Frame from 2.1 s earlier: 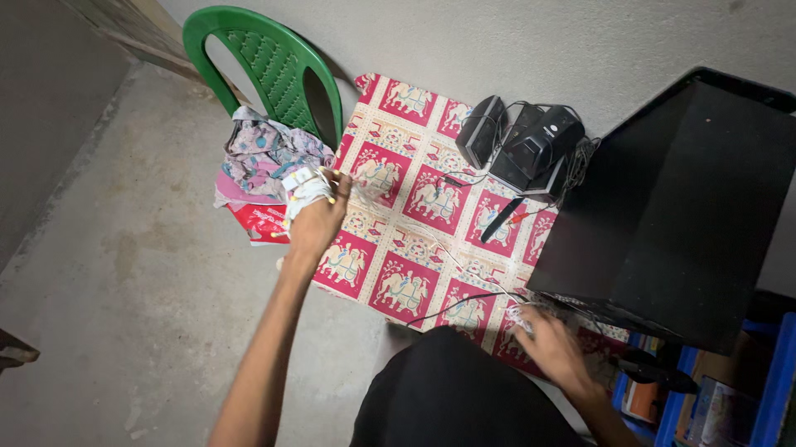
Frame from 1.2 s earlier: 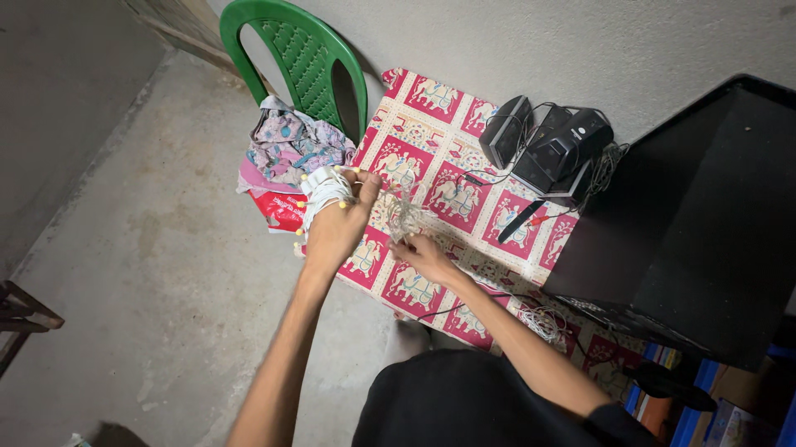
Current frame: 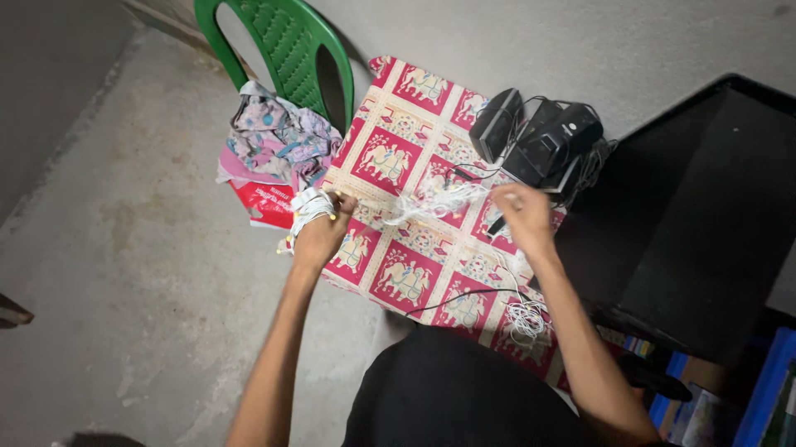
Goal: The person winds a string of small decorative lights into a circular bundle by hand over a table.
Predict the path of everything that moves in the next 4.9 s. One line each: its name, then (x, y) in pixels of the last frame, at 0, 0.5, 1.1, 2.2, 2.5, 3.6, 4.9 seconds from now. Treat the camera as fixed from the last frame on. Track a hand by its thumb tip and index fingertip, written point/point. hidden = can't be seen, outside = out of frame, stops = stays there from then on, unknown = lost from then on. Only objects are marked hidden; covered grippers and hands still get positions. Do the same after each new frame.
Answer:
white string of decorative lights: (311, 207) (267, 222) (216, 221) (56, 254) (232, 237) (339, 295) (369, 239)
left hand: (354, 200)/(344, 205) (302, 197)/(304, 208) (251, 198)/(254, 203) (82, 200)/(98, 208) (278, 225)/(277, 236) (353, 319)/(352, 345) (358, 193)/(399, 225)
right hand: (499, 198)/(497, 195) (535, 191)/(531, 194) (544, 197)/(540, 197) (561, 208)/(568, 204) (436, 219)/(426, 200) (462, 195)/(459, 181) (421, 252)/(418, 253)

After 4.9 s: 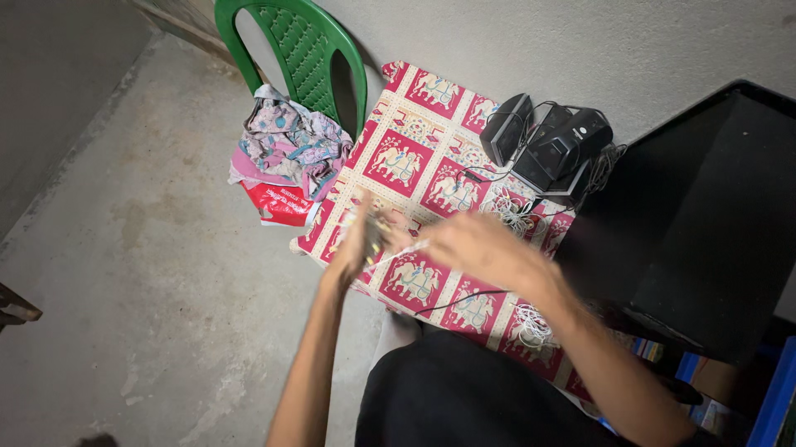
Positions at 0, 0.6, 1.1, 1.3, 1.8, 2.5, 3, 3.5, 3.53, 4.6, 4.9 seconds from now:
white string of decorative lights: (373, 236) (352, 205) (390, 245) (358, 220) (412, 263) (424, 254) (420, 268) (394, 281) (391, 280) (395, 241) (340, 213)
left hand: (363, 191)/(403, 223) (330, 176)/(381, 178) (352, 194)/(419, 239) (307, 186)/(362, 163) (405, 212)/(447, 276) (429, 223)/(440, 264) (444, 258)/(450, 293) (416, 305)/(410, 324) (412, 302)/(407, 321) (395, 202)/(419, 206) (365, 189)/(385, 185)
right hand: (426, 249)/(423, 250) (415, 295)/(421, 297) (416, 257)/(421, 274) (414, 299)/(407, 301) (423, 234)/(423, 239) (441, 225)/(442, 219) (447, 222)/(442, 223) (424, 276)/(411, 268) (425, 272)/(414, 264) (422, 270)/(420, 264) (426, 276)/(425, 272)

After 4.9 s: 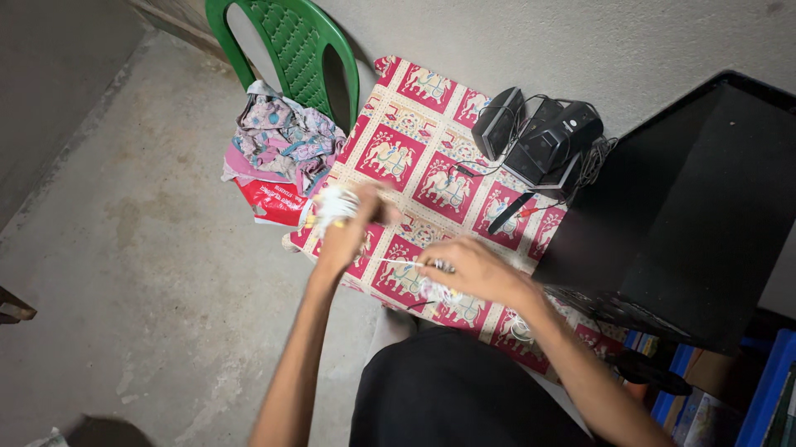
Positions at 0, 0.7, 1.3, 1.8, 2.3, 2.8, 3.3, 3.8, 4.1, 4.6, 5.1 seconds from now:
white string of decorative lights: (333, 207) (328, 205) (283, 210) (275, 215) (282, 215) (298, 201) (297, 181) (326, 194) (330, 222) (357, 245) (326, 240)
left hand: (358, 183)/(379, 179) (375, 211)/(378, 227) (331, 227)/(323, 234) (314, 202)/(316, 216) (306, 194)/(315, 216) (335, 193)/(329, 212) (326, 172)/(326, 193) (353, 192)/(351, 209) (363, 220)/(358, 240) (391, 253)/(388, 259) (352, 221)/(360, 241)
right hand: (420, 270)/(420, 267) (439, 244)/(415, 268) (501, 207)/(491, 217) (508, 200)/(499, 209) (520, 193)/(512, 203) (537, 201)/(527, 208) (526, 224)/(516, 230) (525, 242)/(521, 246) (508, 237)/(517, 229) (427, 221)/(427, 219) (469, 207)/(472, 206)

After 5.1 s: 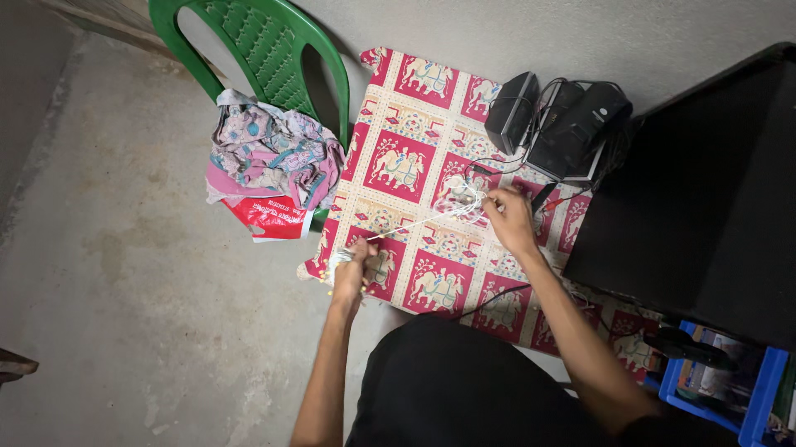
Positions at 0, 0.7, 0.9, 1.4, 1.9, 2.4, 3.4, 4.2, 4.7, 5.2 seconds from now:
white string of decorative lights: (342, 263) (300, 270) (274, 267) (321, 275) (271, 269) (292, 276) (365, 300) (360, 251) (385, 275) (387, 281)
left hand: (366, 238)/(378, 258) (313, 240)/(329, 250) (284, 234)/(300, 244) (343, 245)/(354, 259) (297, 246)/(303, 261) (329, 259)/(319, 266) (379, 295)/(372, 315) (386, 230)/(387, 226) (413, 270)/(422, 273) (415, 271)/(423, 286)
right hand: (484, 201)/(487, 198) (540, 243)/(535, 237) (564, 214)/(556, 209) (499, 201)/(499, 182) (534, 259)/(528, 249) (521, 267)/(522, 224) (406, 293)/(406, 294) (425, 267)/(420, 264) (455, 255)/(441, 221) (416, 250)/(429, 238)

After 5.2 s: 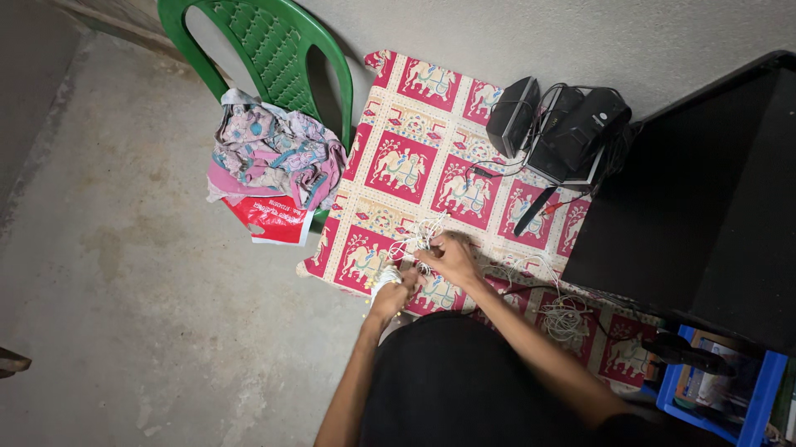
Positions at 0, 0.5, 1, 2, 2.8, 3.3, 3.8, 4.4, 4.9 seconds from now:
white string of decorative lights: (387, 281) (363, 275) (316, 279) (245, 258) (364, 270) (424, 317) (319, 200) (395, 262) (345, 210)
left hand: (414, 271)/(422, 287) (391, 257)/(398, 267) (337, 254)/(344, 263) (268, 243)/(265, 252) (378, 242)/(381, 255) (441, 271)/(459, 303) (292, 143)/(319, 117) (370, 201)/(450, 255) (297, 170)/(359, 146)
right hand: (416, 251)/(429, 239) (451, 230)/(448, 226) (513, 206)/(505, 193) (527, 210)/(532, 206) (407, 248)/(390, 202) (412, 184)/(396, 183) (403, 294)/(407, 298) (412, 196)/(410, 187) (404, 283)/(400, 283)

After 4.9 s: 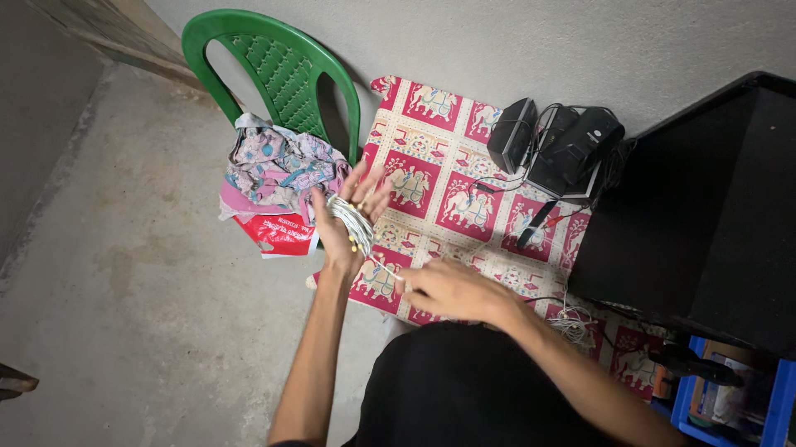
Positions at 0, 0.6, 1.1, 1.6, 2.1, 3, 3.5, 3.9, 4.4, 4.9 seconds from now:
white string of decorative lights: (352, 223) (398, 259) (349, 236) (400, 252) (396, 259) (293, 249) (208, 249) (280, 257) (423, 289) (329, 219)
left hand: (308, 186)/(365, 165) (401, 227)/(408, 259) (306, 188)/(334, 193) (407, 195)/(433, 244) (402, 221)/(392, 252) (319, 233)/(316, 255) (231, 225)/(245, 247) (307, 243)/(310, 264) (419, 253)/(408, 292) (355, 191)/(380, 195)
right hand: (408, 293)/(404, 294) (425, 238)/(423, 237) (418, 261)/(414, 258) (433, 230)/(436, 224) (434, 244)/(437, 187) (537, 193)/(532, 187) (556, 190)/(560, 188) (516, 231)/(514, 220) (399, 243)/(406, 230) (414, 291)/(414, 287)

